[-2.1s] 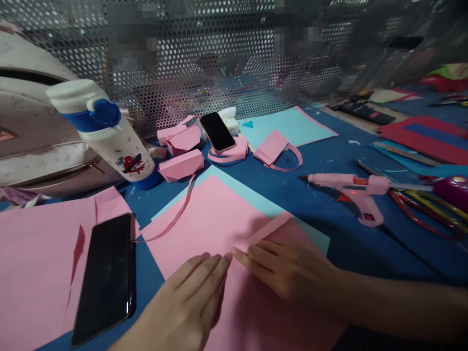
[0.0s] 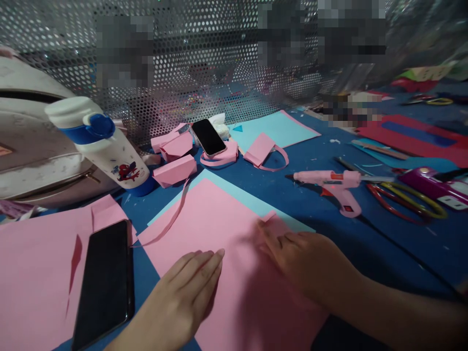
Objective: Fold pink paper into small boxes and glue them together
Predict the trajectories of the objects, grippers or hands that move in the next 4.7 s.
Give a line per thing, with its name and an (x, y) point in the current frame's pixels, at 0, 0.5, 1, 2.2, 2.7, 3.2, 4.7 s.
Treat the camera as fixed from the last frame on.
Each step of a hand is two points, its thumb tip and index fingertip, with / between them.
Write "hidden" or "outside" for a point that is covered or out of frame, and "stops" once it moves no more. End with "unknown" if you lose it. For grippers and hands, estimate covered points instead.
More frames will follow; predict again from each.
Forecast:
pink paper sheet with folded edge: (256, 297) (261, 299) (262, 304) (261, 306) (263, 301) (269, 314) (252, 295)
left hand: (208, 282)/(225, 265) (210, 292)/(223, 273) (216, 314)/(227, 284) (222, 330)/(234, 292) (216, 329)/(234, 291) (214, 288)/(222, 270) (198, 315)/(203, 312)
right hand: (283, 243)/(257, 225) (296, 228)/(275, 211) (270, 251)/(241, 238) (226, 273)/(193, 273) (278, 229)/(257, 221) unknown

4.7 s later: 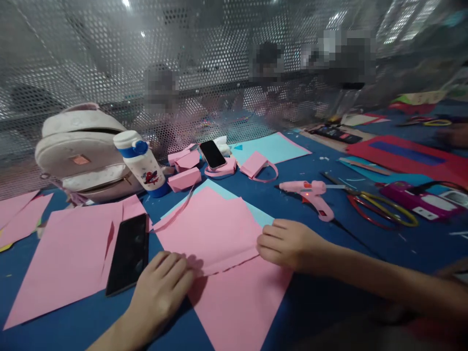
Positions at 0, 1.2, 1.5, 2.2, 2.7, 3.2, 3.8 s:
left hand: (191, 269)/(195, 272) (196, 257)/(194, 266) (203, 258)/(228, 250) (205, 270)/(222, 258) (161, 288)/(188, 276) (190, 276)/(210, 263) (199, 278)/(217, 263)
right hand: (263, 241)/(267, 251) (256, 235)/(259, 244) (257, 233)/(259, 245) (255, 234)/(258, 245) (255, 234)/(257, 244) (223, 248)/(232, 250) (228, 252)/(222, 254)

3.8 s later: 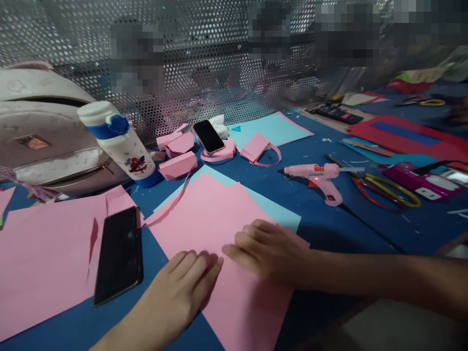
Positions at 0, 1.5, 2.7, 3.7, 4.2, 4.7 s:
pink paper sheet with folded edge: (238, 263) (235, 266) (237, 262) (242, 267) (245, 264) (247, 259)
left hand: (205, 277)/(224, 258) (199, 258)/(195, 270) (189, 257)/(227, 250) (231, 251)/(256, 246) (240, 253)/(264, 245) (249, 245)/(274, 236)
right hand: (236, 247)/(229, 248) (248, 234)/(258, 237) (251, 232)/(259, 238) (252, 238)/(258, 237) (262, 232)/(269, 234) (266, 221)/(272, 227)

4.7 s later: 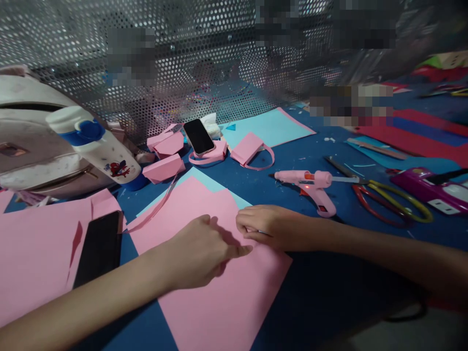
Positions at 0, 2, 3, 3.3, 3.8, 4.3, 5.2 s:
pink paper sheet with folded edge: (218, 273) (206, 283) (208, 299) (208, 297) (199, 325) (225, 302) (220, 299)
left hand: (223, 258)/(251, 249) (100, 329)/(155, 287) (199, 280)/(192, 266) (192, 266)/(195, 253) (162, 282)/(152, 288) (187, 252)/(183, 262) (187, 255)/(198, 249)
right hand: (244, 232)/(250, 239) (238, 241)/(246, 241) (224, 249)/(226, 257) (223, 249)/(223, 254) (227, 263)/(240, 260) (228, 223)/(227, 227) (212, 241)/(209, 242)

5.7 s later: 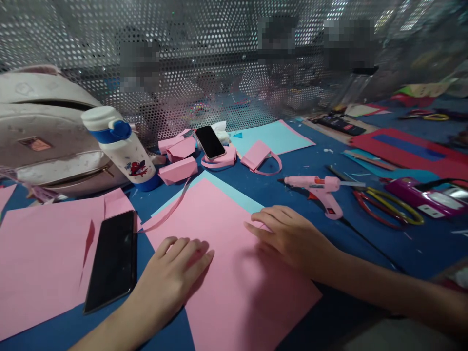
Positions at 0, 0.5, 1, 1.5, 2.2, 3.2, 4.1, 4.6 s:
pink paper sheet with folded edge: (245, 291) (243, 296) (245, 302) (247, 288) (245, 292) (241, 301) (246, 276) (251, 260)
left hand: (201, 262)/(214, 252) (168, 277)/(197, 263) (189, 281)/(194, 260) (213, 239)/(215, 243) (204, 245)/(219, 242) (184, 267)/(182, 276) (213, 258)/(189, 276) (164, 303)/(175, 299)
right hand: (255, 236)/(247, 226) (266, 228)/(260, 220) (252, 232)/(251, 228) (248, 219)/(248, 225) (247, 223)/(240, 232) (254, 234)/(256, 229) (239, 204)/(240, 201) (264, 186)/(264, 186)

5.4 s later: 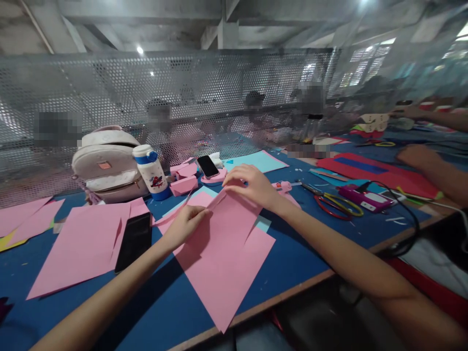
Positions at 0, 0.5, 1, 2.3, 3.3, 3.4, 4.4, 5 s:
pink paper sheet with folded edge: (223, 229) (216, 235) (213, 235) (217, 247) (234, 252) stops
left hand: (214, 209)/(201, 223) (211, 209)/(198, 223) (201, 214)/(187, 228) (198, 211)/(195, 214) (208, 217)/(203, 230) (207, 218)/(202, 231) (207, 219)/(202, 228) (209, 225)/(199, 232)
right hand: (224, 187)/(224, 187) (208, 200)/(210, 202) (226, 184)/(227, 188) (236, 302)/(232, 285) (204, 219)/(214, 224) (203, 219)/(212, 225) (206, 221)/(211, 224) (208, 220)/(215, 221)

